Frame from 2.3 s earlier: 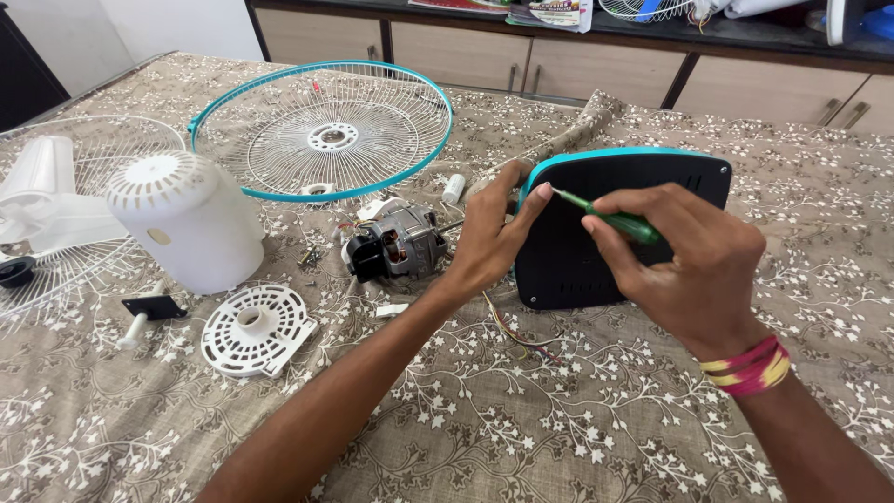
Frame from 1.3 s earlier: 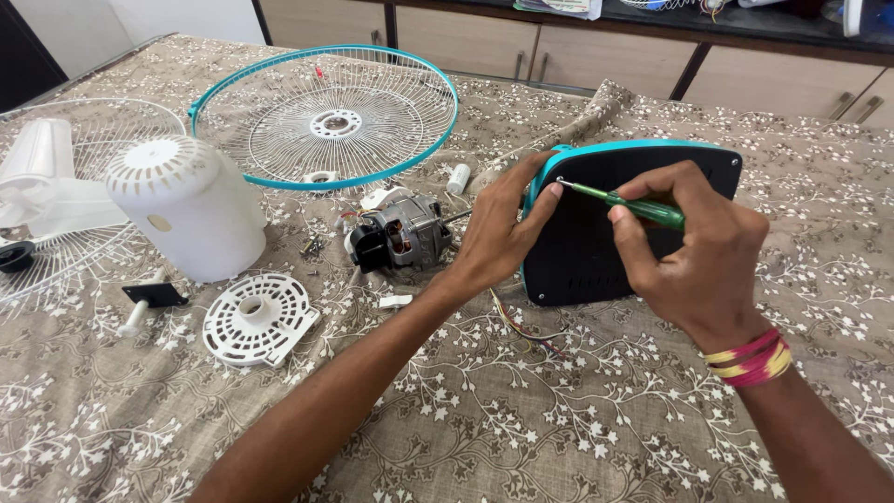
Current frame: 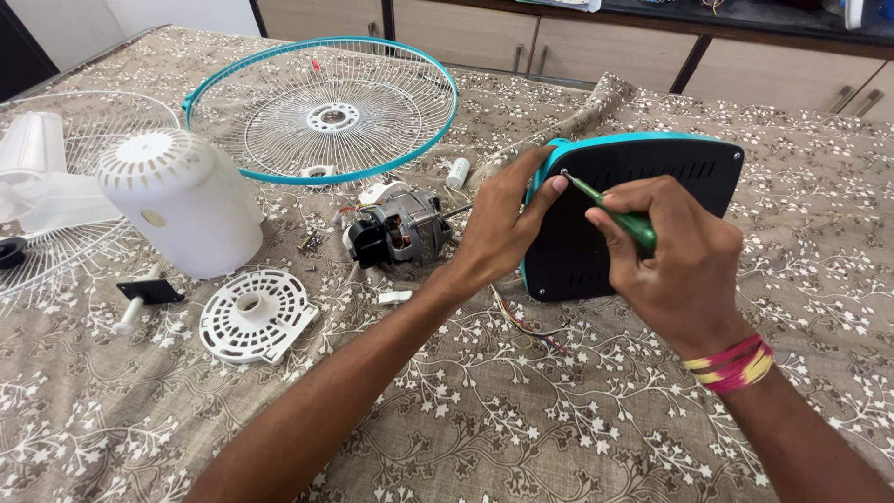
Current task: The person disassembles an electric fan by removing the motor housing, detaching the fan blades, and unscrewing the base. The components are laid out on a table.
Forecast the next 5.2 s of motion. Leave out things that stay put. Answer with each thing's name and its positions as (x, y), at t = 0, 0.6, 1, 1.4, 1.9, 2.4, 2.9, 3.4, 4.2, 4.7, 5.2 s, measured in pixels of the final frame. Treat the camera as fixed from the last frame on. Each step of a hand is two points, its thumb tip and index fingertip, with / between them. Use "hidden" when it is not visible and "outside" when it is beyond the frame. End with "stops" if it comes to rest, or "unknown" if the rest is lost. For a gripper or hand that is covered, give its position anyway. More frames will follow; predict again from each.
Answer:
green-handled screwdriver: (617, 214) (614, 211) (616, 204) (614, 201) (615, 195) (615, 196) (612, 200) (599, 190) (620, 194) (609, 189) (611, 196)
left hand: (563, 178)/(552, 149) (563, 179)/(556, 151) (563, 178)/(556, 149) (562, 179)/(551, 152) (568, 188)/(556, 157) (568, 190)/(554, 157) (564, 187)/(551, 154) (563, 188)/(551, 153) (559, 185)/(571, 163) (558, 185)/(562, 168) (558, 184)/(556, 168)
right hand: (587, 210)/(618, 201) (585, 216)/(637, 192) (592, 204)/(631, 195) (595, 200)/(610, 187) (601, 197)/(623, 183) (592, 217)/(628, 189) (605, 206)/(613, 196) (610, 205)/(616, 196) (598, 201)/(645, 180) (623, 201)/(631, 191) (592, 209)/(627, 188)

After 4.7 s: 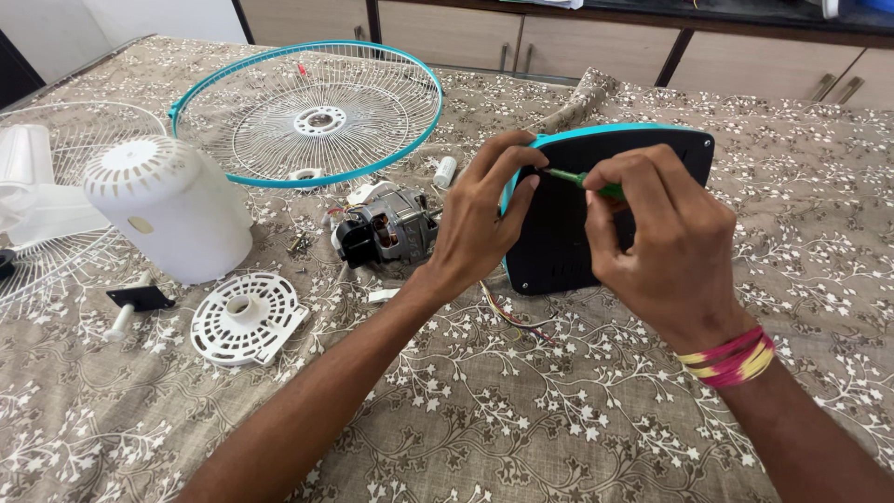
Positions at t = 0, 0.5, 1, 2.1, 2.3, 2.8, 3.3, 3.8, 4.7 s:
green-handled screwdriver: (583, 182) (585, 189) (581, 179) (583, 187) (565, 181) (585, 179) (581, 192) (560, 177) (520, 306)
left hand: (535, 180)/(539, 164) (536, 179)/(533, 163) (533, 181)/(533, 166) (535, 181)/(535, 164) (535, 181)/(532, 165) (535, 181)/(539, 163) (534, 180)/(531, 164) (535, 181)/(532, 164) (524, 174)/(517, 167)
right hand: (597, 193)/(603, 183) (567, 202)/(600, 180) (596, 193)/(591, 186) (576, 193)/(597, 176) (594, 201)/(589, 196) (589, 181)/(608, 159) (577, 207)/(589, 182) (594, 205)/(582, 185) (547, 256)/(556, 238)

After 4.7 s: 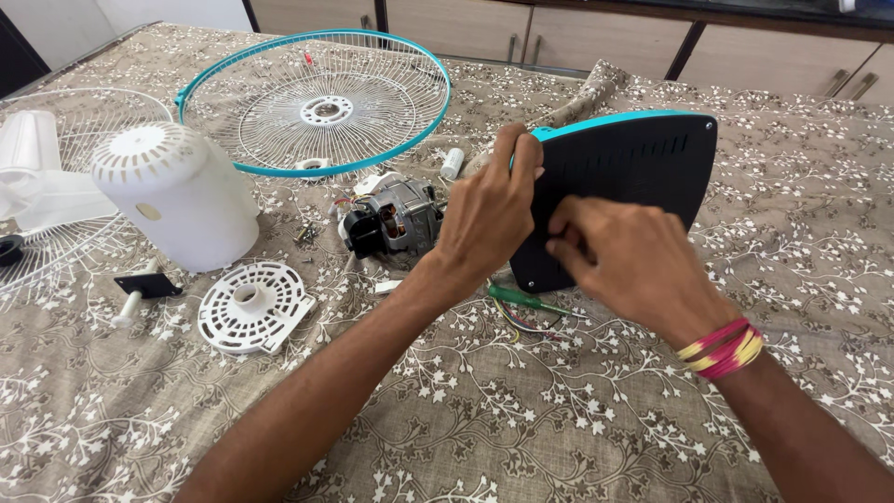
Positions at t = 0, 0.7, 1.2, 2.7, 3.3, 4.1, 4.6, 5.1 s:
green-handled screwdriver: (528, 300) (530, 284) (636, 164) (597, 206) (600, 199) (592, 194) (583, 183) (586, 185)
left hand: (534, 166)/(527, 159) (545, 176)/(541, 135) (535, 166)/(534, 162) (539, 168)/(538, 157) (537, 169)/(528, 165) stops
right hand: (556, 250)/(566, 232) (531, 296)/(544, 282) (633, 165)/(639, 147) (570, 206)/(588, 188) (584, 200)/(603, 185) (592, 206)/(601, 185) (602, 198)/(607, 183) (592, 187)/(617, 167)

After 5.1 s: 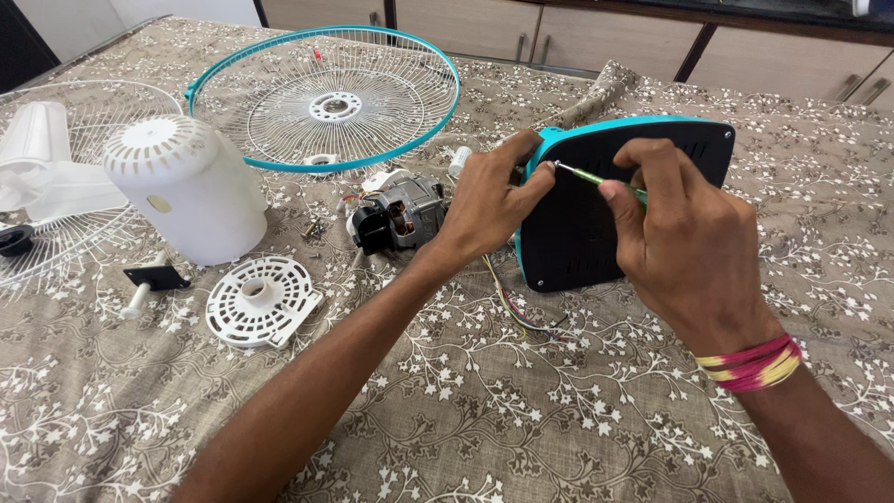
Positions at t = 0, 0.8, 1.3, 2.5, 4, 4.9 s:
green-handled screwdriver: (598, 182) (601, 178) (616, 159) (626, 200) (652, 190) (741, 153)
left hand: (547, 167)/(540, 156) (545, 169)/(538, 157) (555, 172)/(567, 112) (559, 173)/(565, 148) (464, 223)/(457, 234) (517, 221)/(510, 187)
right hand: (603, 184)/(629, 165) (609, 193)/(618, 177) (622, 176)/(623, 157) (605, 195)/(613, 171) (629, 178)/(638, 172) (740, 188)/(714, 175)

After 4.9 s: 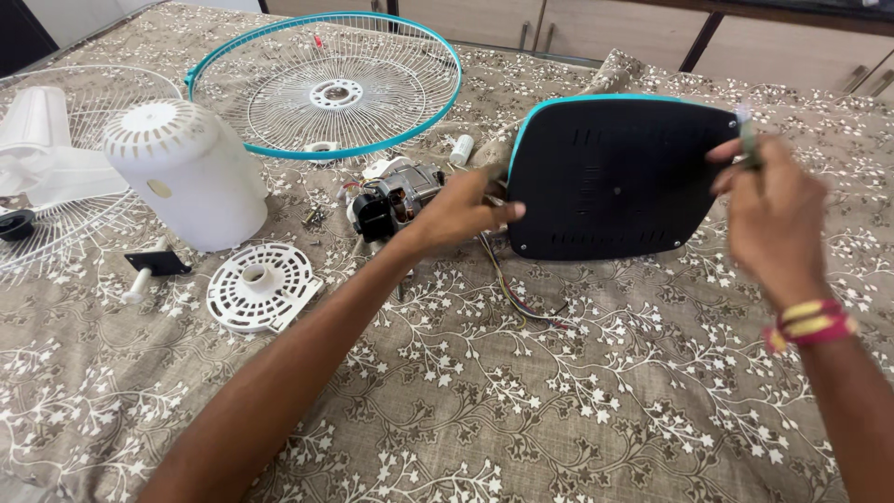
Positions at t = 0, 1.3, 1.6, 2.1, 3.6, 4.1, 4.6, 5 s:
green-handled screwdriver: (747, 142) (578, 294) (577, 295) (588, 303) (589, 296) (592, 298) (585, 296) (590, 306)
small silver screw: (524, 247) (524, 247) (552, 273) (555, 271) (567, 278) (562, 278) stops
left hand: (518, 210)/(512, 176) (540, 266)/(532, 201) stops
right hand: (744, 178)/(719, 165) (591, 302)/(589, 316) (592, 303)/(587, 315) (589, 303)/(591, 307) (590, 307)/(594, 299) (584, 309)/(605, 289) (587, 309)/(596, 296) (583, 315)/(593, 302)

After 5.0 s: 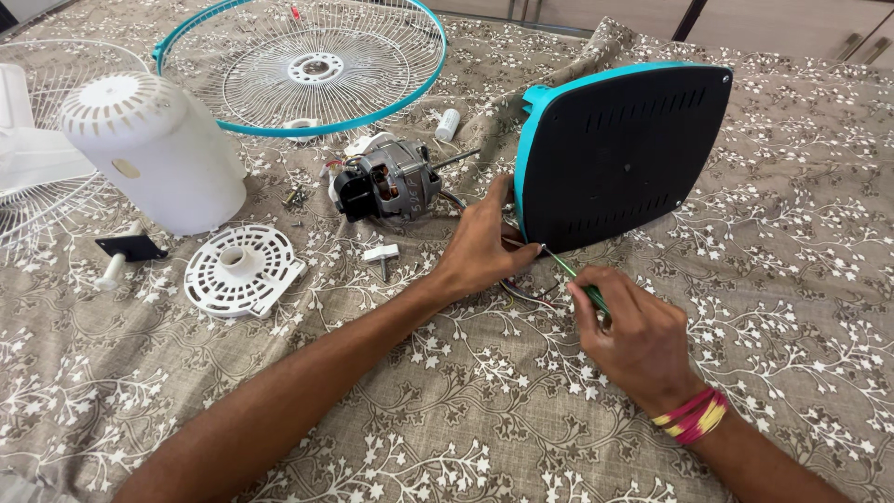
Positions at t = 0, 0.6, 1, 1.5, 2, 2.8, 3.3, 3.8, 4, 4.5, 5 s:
green-handled screwdriver: (581, 282) (584, 277) (587, 289) (591, 284) (592, 275) (585, 274) (589, 270) (586, 271) (582, 270) (572, 264) (569, 260)
right hand: (574, 291)/(585, 278) (581, 286)/(590, 278) (574, 286)/(588, 277) (585, 284)/(594, 277) (588, 278)/(602, 267) (576, 284)/(596, 270) (591, 279)/(600, 265) (592, 279)/(601, 264) (591, 281)/(598, 267) (584, 287)/(591, 273) (584, 287)/(586, 272)

